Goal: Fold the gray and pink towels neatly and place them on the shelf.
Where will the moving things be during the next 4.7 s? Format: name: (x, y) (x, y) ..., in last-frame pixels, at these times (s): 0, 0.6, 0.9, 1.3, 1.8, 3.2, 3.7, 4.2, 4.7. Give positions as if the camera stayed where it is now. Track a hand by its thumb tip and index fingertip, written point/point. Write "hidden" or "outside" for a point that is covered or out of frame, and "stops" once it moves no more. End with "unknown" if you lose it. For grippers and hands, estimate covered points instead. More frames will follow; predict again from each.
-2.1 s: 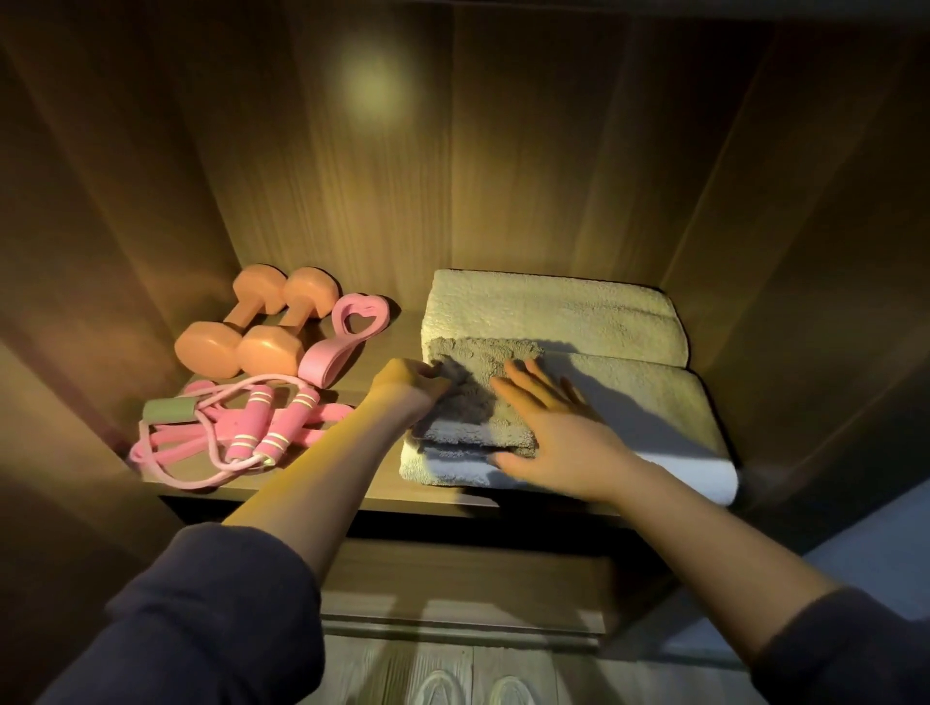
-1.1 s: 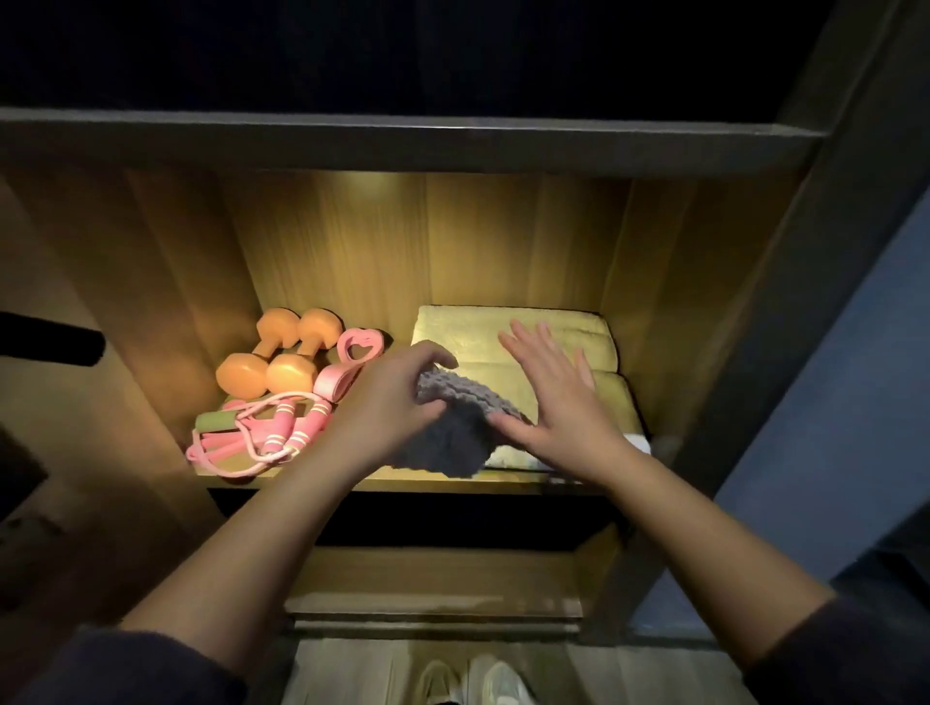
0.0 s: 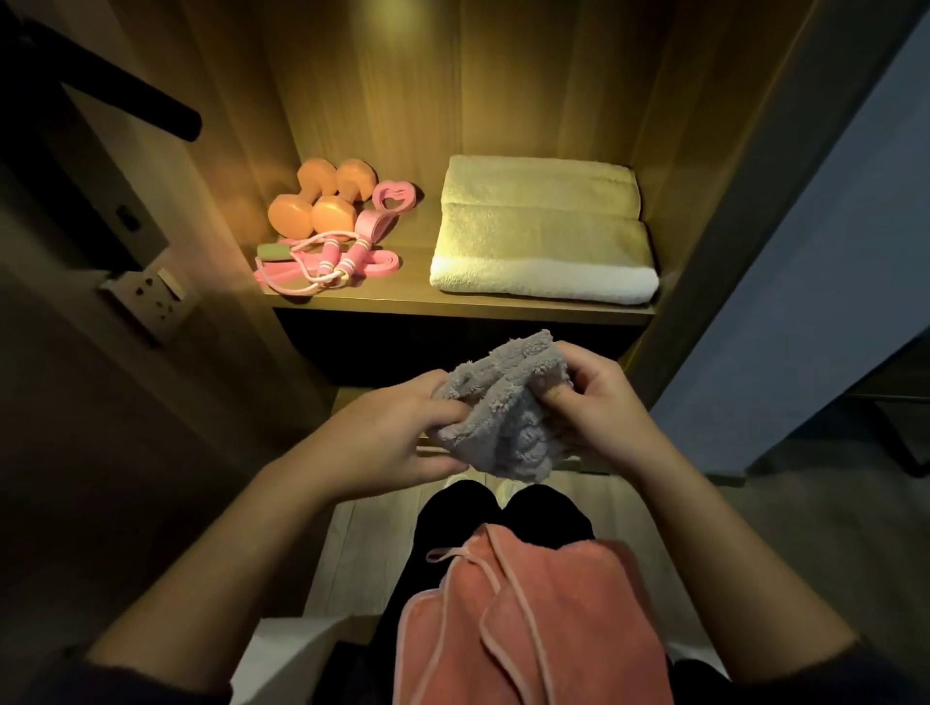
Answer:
small gray textured towel: (506, 407) (487, 422) (485, 428) (492, 415) (511, 301) (491, 178) stops
left hand: (468, 462)/(468, 441) (447, 424)/(437, 398) (434, 390)/(443, 411) (438, 364)/(441, 397) (480, 274)/(488, 293) (482, 187)/(470, 163) (488, 207)/(467, 176) (490, 418)/(470, 363) (486, 531)/(488, 487)
right hand: (530, 376)/(513, 360) (530, 387)/(518, 377) (534, 376)/(516, 387) (539, 364)/(543, 394) (536, 276)/(525, 282) (500, 191)/(509, 168) (525, 220)/(539, 185) (546, 413)/(561, 363) (528, 535)/(522, 502)

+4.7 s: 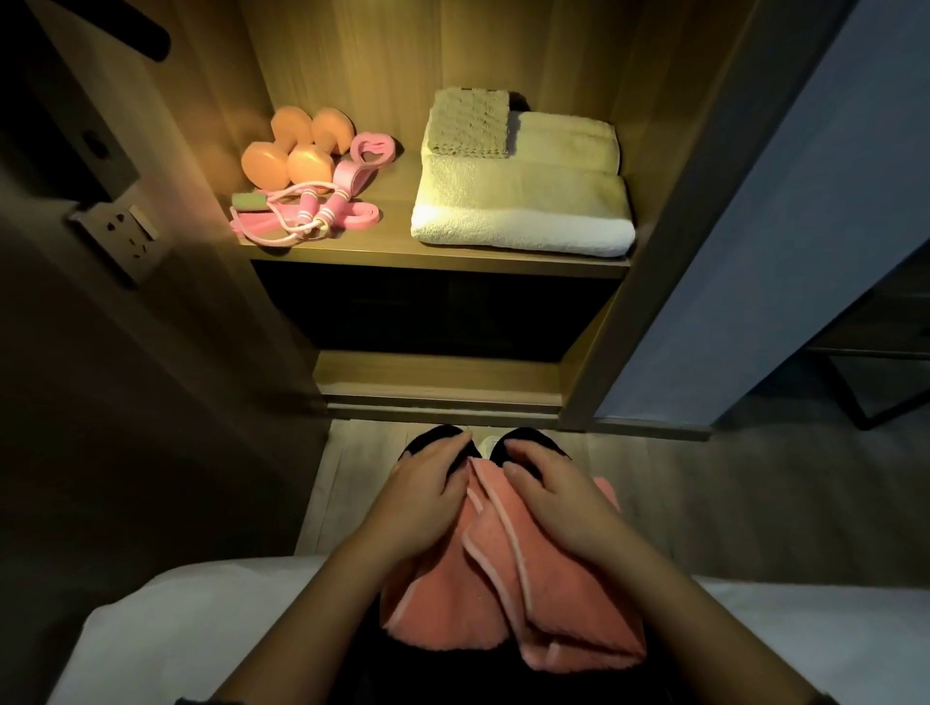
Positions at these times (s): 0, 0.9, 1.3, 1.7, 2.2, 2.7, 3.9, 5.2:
pink towel with hanging loop: (509, 570) (509, 572) (511, 569) (516, 543) (473, 415) (476, 422) (498, 432) (481, 287)
left hand: (467, 460)/(469, 422) (464, 458)/(470, 462) (470, 481)/(480, 465) (464, 427)/(472, 432) (407, 293)/(426, 314) (340, 324)/(362, 337) (514, 368)/(515, 328) (337, 41)/(358, 52)
right hand: (507, 462)/(501, 436) (523, 479)/(496, 478) (526, 470)/(524, 457) (549, 441)/(538, 432) (574, 402)/(556, 386) (622, 388)/(602, 373) (523, 366)/(514, 378) (709, 143)/(685, 157)

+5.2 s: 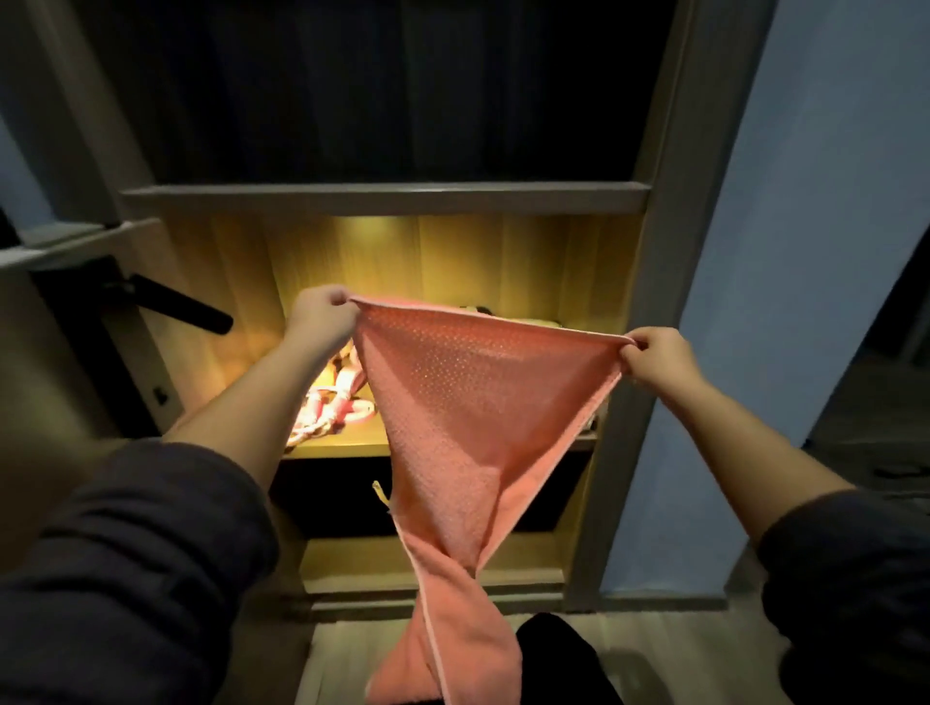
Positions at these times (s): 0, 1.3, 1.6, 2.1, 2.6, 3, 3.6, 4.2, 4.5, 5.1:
pink towel with hanging loop: (468, 472) (498, 324) (534, 378) (523, 669) outside outside outside outside outside (512, 685)
left hand: (352, 306)/(368, 312) (234, 4)/(262, 50) outside (352, 479)/(372, 480) (391, 606)/(407, 619) (396, 610)/(401, 631) (391, 626)/(394, 639) (393, 606)/(395, 614) (377, 600)/(377, 600) (373, 548)/(384, 563)
right hand: (627, 348)/(613, 356) (787, 34)/(777, 64) outside (659, 468)/(655, 473) (587, 591)/(587, 622) (588, 597)/(587, 624) (578, 581)/(577, 603) (586, 589)/(583, 601) (599, 591)/(601, 594) (605, 538)/(609, 558)

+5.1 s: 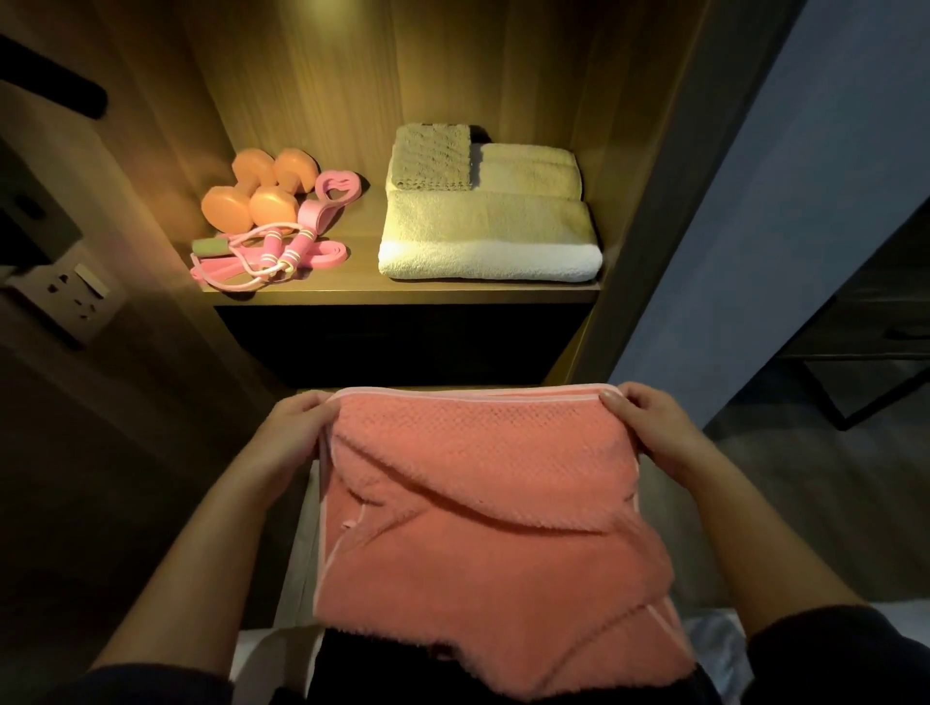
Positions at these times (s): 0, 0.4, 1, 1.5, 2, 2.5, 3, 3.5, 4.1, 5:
pink towel with hanging loop: (490, 526) (470, 466) (488, 419) (455, 386) (444, 357) (453, 305) (473, 298) (460, 288) (459, 282) (466, 304)
left hand: (341, 400)/(355, 415) (321, 326)/(335, 342) (330, 285)/(343, 298) (293, 246)/(310, 246) (274, 226)/(295, 223) (297, 207)/(296, 206) (317, 187)/(322, 205) (307, 168)/(314, 196) (315, 193)/(314, 220) (268, 137)/(293, 176)
right hand: (600, 394)/(601, 414) (609, 363)/(604, 360) (628, 298)/(644, 276) (620, 286)/(606, 255) (606, 273)/(605, 270) (628, 192)/(625, 188) (646, 147)/(642, 160) (619, 193)/(607, 221) (619, 180)/(601, 200) (659, 158)/(639, 184)

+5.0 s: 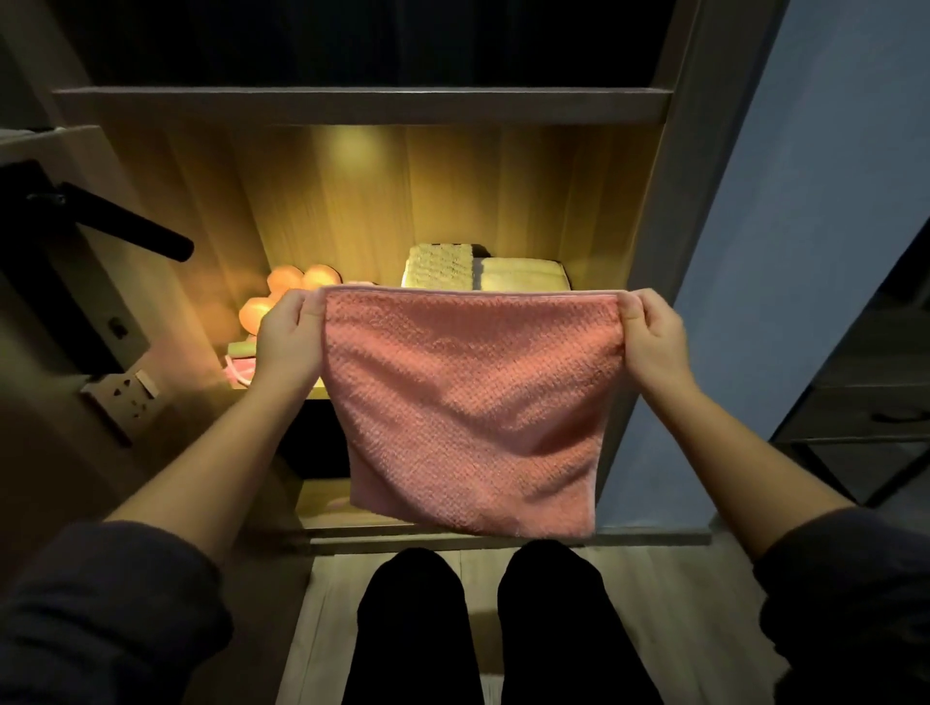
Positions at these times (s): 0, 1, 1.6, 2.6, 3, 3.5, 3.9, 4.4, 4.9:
pink towel with hanging loop: (474, 410) (498, 653) (490, 613) (490, 617) (490, 615) (490, 615) (490, 563) (499, 560) (500, 618)
left hand: (318, 283)/(334, 310) (311, 592)/(335, 606) (350, 537)/(358, 548) (384, 559)/(383, 593) (377, 561)/(371, 580) (357, 529)/(359, 541) (358, 483)/(363, 493) (338, 481)/(346, 505) (378, 554)/(368, 579)
right hand: (625, 291)/(612, 310) (646, 557)/(631, 576) (604, 522)/(594, 534) (571, 545)/(573, 563) (577, 538)/(582, 551) (583, 519)/(582, 532) (606, 465)/(592, 476) (641, 463)/(623, 475) (609, 548)/(603, 568)

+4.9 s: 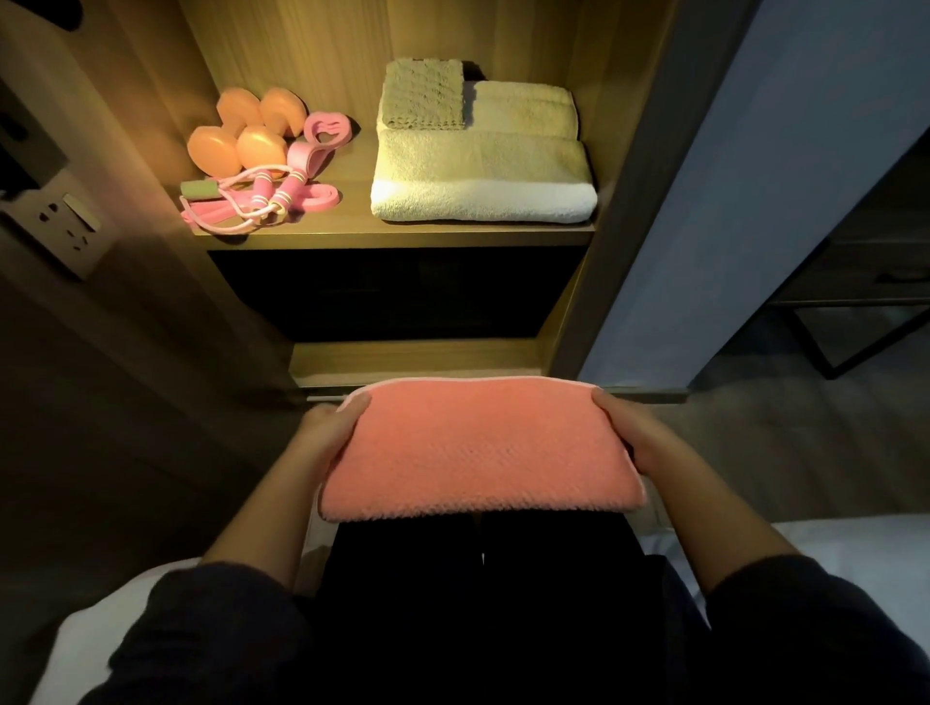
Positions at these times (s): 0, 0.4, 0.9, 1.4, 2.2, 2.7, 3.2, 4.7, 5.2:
pink towel with hanging loop: (482, 445) (475, 440) (475, 432) (466, 442) (470, 452) (474, 447) (471, 448) (483, 343) (475, 345)
left hand: (363, 390)/(356, 413) (339, 392)/(338, 403) (346, 433)/(343, 455) (317, 441)/(319, 466) (324, 400)/(339, 418) (336, 396)/(341, 416) (340, 429)/(349, 452) (464, 299)/(464, 317) (476, 305)/(468, 321)
right hand: (592, 386)/(583, 405) (601, 374)/(592, 389) (599, 417)/(594, 439) (611, 414)/(603, 433) (591, 386)/(582, 410) (589, 377)/(582, 392) (599, 404)/(591, 429) (490, 296)/(496, 308) (508, 303)/(474, 323)

